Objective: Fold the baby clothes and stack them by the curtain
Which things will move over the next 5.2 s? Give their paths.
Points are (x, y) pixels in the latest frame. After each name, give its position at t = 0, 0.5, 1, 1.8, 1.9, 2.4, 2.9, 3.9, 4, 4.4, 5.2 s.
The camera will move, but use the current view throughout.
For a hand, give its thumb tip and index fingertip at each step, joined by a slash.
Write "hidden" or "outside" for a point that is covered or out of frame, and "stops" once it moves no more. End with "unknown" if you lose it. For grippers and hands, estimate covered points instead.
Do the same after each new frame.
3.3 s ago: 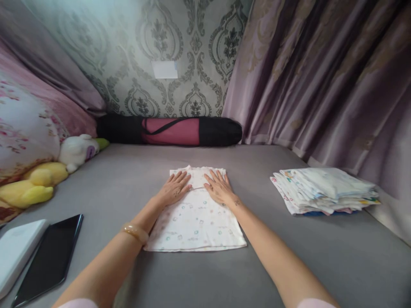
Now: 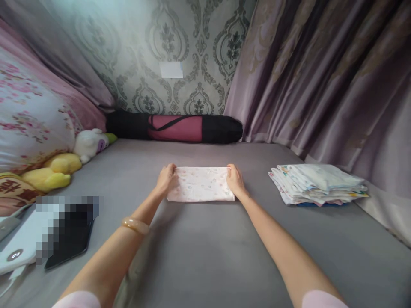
white patterned baby shirt: (201, 184) (201, 184) (200, 185) (200, 185) (200, 185) (200, 185) (200, 185) (200, 185) (200, 185) (201, 185) (207, 162)
left hand: (174, 172)/(177, 169) (175, 171)/(173, 170) (200, 183)/(198, 174) (191, 184)/(188, 174) (187, 183)/(184, 174) (199, 184)/(198, 174) (196, 183)/(195, 173) (187, 176)/(183, 170) (186, 177)/(183, 172) (184, 175)/(183, 172) (181, 162)/(183, 160)
right hand: (230, 170)/(226, 166) (229, 172)/(229, 171) (201, 184)/(199, 174) (211, 181)/(215, 172) (215, 181)/(218, 171) (206, 182)/(205, 171) (200, 185)/(199, 174) (215, 178)/(218, 169) (215, 178)/(218, 171) (220, 173)/(218, 171) (239, 167)/(233, 165)

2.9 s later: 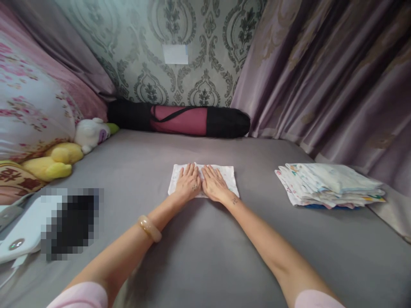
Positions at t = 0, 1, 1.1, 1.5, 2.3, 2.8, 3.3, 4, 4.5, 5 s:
white patterned baby shirt: (203, 181) (203, 181) (203, 181) (204, 181) (212, 158) (209, 186) stops
left hand: (198, 178)/(198, 168) (189, 171)/(186, 164) (189, 172)/(186, 166) (186, 169)/(185, 166) (184, 157)/(186, 154) (183, 189)/(192, 186) (207, 182)/(206, 173) (201, 178)/(198, 169) (193, 176)/(190, 167) (208, 185)/(206, 175)
right hand: (203, 180)/(202, 169) (218, 173)/(222, 165) (219, 174)/(222, 166) (224, 169)/(222, 166) (246, 164)/(239, 161) (239, 193)/(228, 190) (209, 184)/(207, 172) (221, 181)/(221, 171) (231, 180)/(232, 171) (213, 181)/(210, 171)

